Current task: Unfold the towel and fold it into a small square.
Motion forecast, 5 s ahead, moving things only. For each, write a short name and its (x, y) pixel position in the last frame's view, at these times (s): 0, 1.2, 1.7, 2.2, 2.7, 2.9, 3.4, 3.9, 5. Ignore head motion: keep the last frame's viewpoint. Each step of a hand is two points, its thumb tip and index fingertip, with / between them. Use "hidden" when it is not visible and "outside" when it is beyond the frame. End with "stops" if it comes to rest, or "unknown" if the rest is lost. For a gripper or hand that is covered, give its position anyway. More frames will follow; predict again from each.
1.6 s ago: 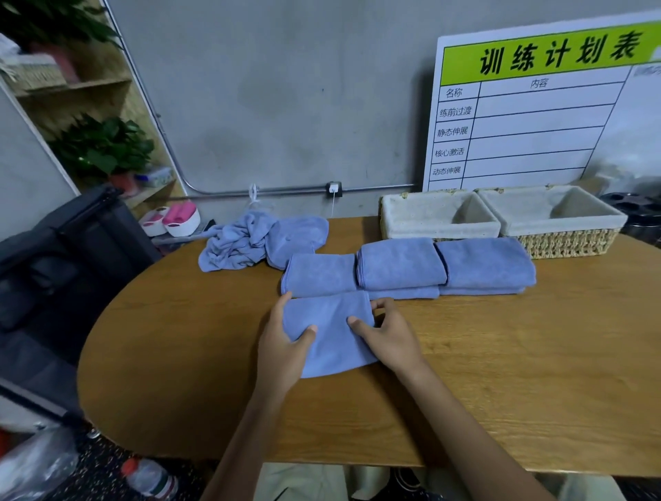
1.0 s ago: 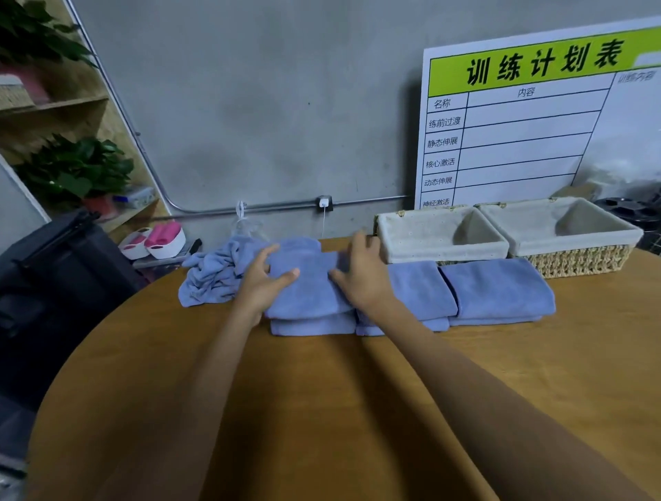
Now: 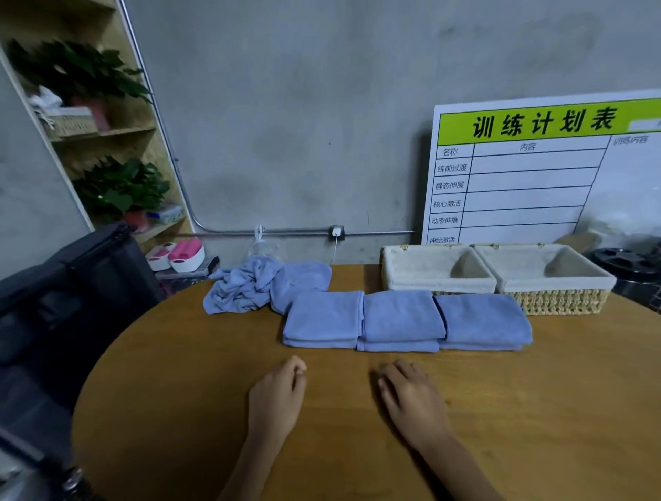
blue towel: (295, 282) (295, 282) (285, 274) (252, 260) (258, 315) (294, 311) (388, 307) (404, 318) (397, 405)
left hand: (299, 371)/(303, 377) (266, 294)/(265, 295) (254, 236)/(247, 242) (255, 166)/(250, 172) (293, 197)/(287, 201) (287, 225)/(281, 226) (269, 258)/(284, 248) (270, 261)/(273, 265) (278, 342)/(281, 331)
right hand: (383, 384)/(379, 379) (376, 386)/(377, 381) (368, 388)/(370, 385) (314, 271)/(319, 254) (292, 243)/(298, 250) (348, 228)/(352, 245) (426, 217)/(431, 221) (469, 235)/(476, 240) (449, 322)/(471, 326)

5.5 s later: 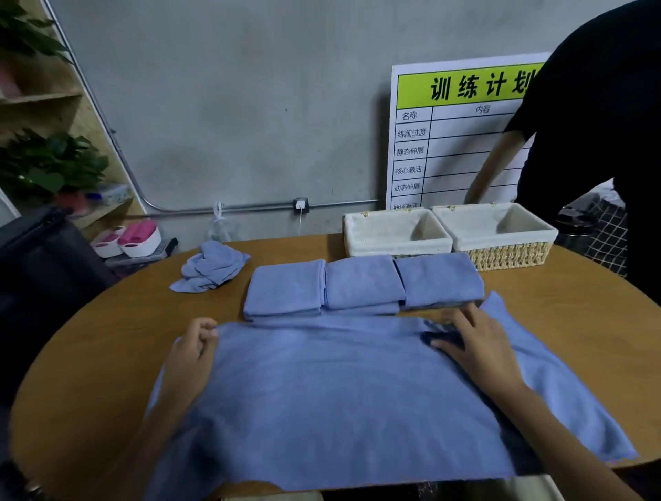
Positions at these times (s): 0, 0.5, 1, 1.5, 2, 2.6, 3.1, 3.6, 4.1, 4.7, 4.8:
blue towel: (362, 398) (368, 404) (363, 406) (365, 403) (365, 404) (368, 391) (369, 387) (371, 377) (371, 372) (362, 377) (359, 376)
left hand: (212, 332)/(216, 328) (238, 340)/(238, 336) (253, 347)/(247, 335) (321, 395)/(328, 381) outside/(346, 466) (361, 440)/(348, 437) (361, 417)/(350, 422) (349, 415)/(348, 416) (280, 382)/(267, 401) (194, 365)/(203, 369) (181, 370)/(191, 375)
right hand: (433, 341)/(444, 324) (467, 337)/(473, 329) (467, 327)/(471, 316) (424, 359)/(418, 349) (400, 431)/(397, 415) (397, 432)/(394, 413) (384, 440)/(392, 438) (403, 404)/(408, 398) (438, 378)/(444, 381) (494, 374)/(518, 385) (505, 355)/(512, 369)

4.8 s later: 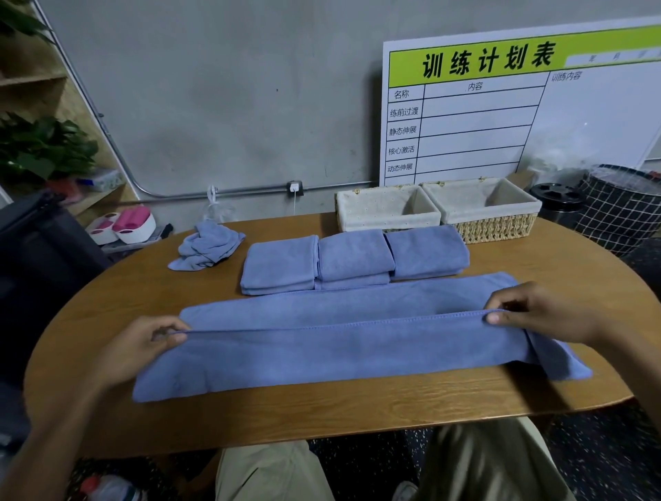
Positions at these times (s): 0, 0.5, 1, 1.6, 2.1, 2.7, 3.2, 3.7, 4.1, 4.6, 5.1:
blue towel: (351, 338) (351, 329) (352, 323) (352, 322) (354, 324) (352, 339) (351, 338) (352, 332) stops
left hand: (183, 339)/(193, 342) (174, 308)/(186, 314) (194, 303)/(201, 309) (194, 303)/(193, 303) (276, 332)/(271, 308) (287, 311)/(287, 313) (284, 309)/(282, 313) (277, 299)/(274, 303) (264, 314)/(268, 314) (270, 338)/(265, 308) (235, 338)/(222, 311)
right hand: (485, 313)/(492, 326) (500, 292)/(492, 298) (494, 275)/(489, 270) (501, 275)/(497, 270) (430, 316)/(431, 299) (427, 301)/(424, 294) (433, 288)/(433, 289) (441, 290)/(440, 289) (503, 293)/(499, 292) (431, 316)/(426, 290) (471, 308)/(467, 283)

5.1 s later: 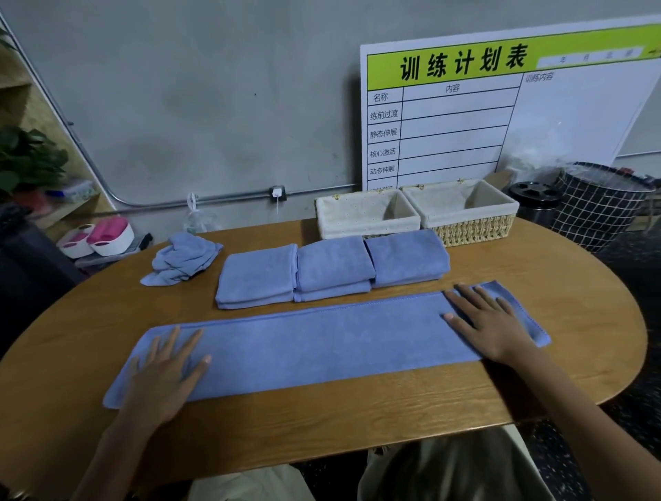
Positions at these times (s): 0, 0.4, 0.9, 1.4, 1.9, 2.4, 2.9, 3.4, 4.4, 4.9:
blue towel: (333, 343) (333, 343) (335, 343) (330, 345) (332, 343) (315, 341) (290, 338) (224, 349) (250, 358) (245, 362)
left hand: (209, 357)/(196, 328) (220, 352)/(215, 332) (547, 354)/(523, 329) (534, 337)/(565, 327) (482, 290)/(467, 299) (328, 291)/(340, 288) (249, 317)/(234, 305) (118, 345)/(115, 336) (232, 362)/(226, 337) (360, 379)/(336, 371)
right hand: (451, 315)/(447, 287) (464, 306)/(462, 292) (490, 288)/(500, 290) (491, 278)/(491, 275) (491, 264)/(476, 259) (356, 240)/(357, 245) (255, 261)/(254, 264) (150, 292)/(154, 284) (315, 317)/(319, 302) (325, 313)/(325, 305)

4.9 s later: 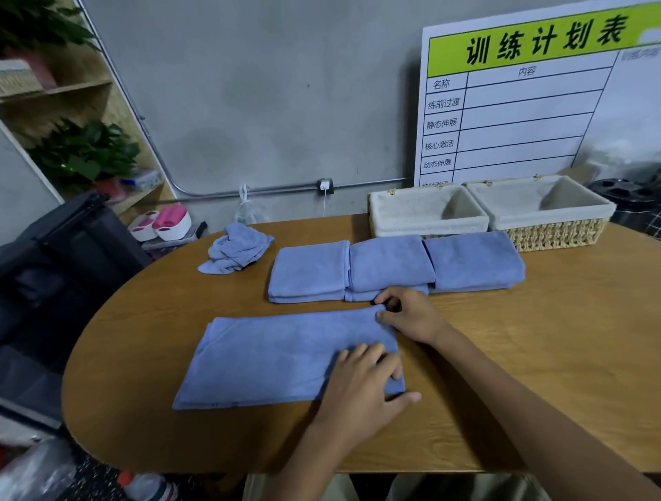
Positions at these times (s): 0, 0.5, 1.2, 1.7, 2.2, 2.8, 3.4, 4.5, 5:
blue towel: (294, 358) (294, 357) (275, 361) (256, 363) (251, 359) (269, 365) (240, 363) (241, 350) (232, 358)
left hand: (418, 393)/(391, 381) (394, 370)/(394, 365) (347, 388)/(346, 390) (253, 373)/(254, 376) (316, 425)/(293, 401) (277, 411)/(264, 406) (242, 391)/(227, 357) (215, 347)/(197, 335) (212, 349)/(188, 326)
right hand: (378, 316)/(378, 307) (375, 309)/(372, 301) (372, 320)/(359, 307) (278, 320)/(275, 312) (291, 334)/(294, 314) (315, 374)/(316, 347) (299, 368)/(293, 362) (280, 315)/(298, 301) (269, 329)/(290, 307)

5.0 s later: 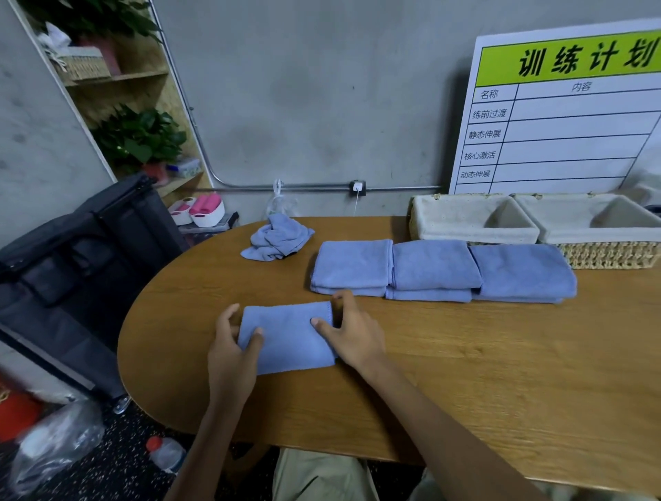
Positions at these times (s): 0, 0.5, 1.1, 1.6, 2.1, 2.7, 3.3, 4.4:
blue towel: (289, 337) (259, 307) (277, 269) stops
blue towel: (278, 239) (278, 239) (278, 239) (288, 233) (354, 261) (380, 300) (413, 259) (406, 279)
left hand: (259, 328)/(238, 304) (286, 314)/(285, 295) (299, 280)/(302, 269) (279, 228)/(274, 231) (386, 236)/(367, 235) (333, 276)/(345, 294) (319, 234)/(326, 238) (393, 234)/(395, 237)
right hand: (314, 316)/(334, 298) (312, 301)/(327, 302) (320, 309)/(328, 310) (321, 308)/(327, 310) (411, 230)/(379, 241) (398, 298)/(383, 276) (438, 235)/(424, 218) (401, 235)/(403, 234)

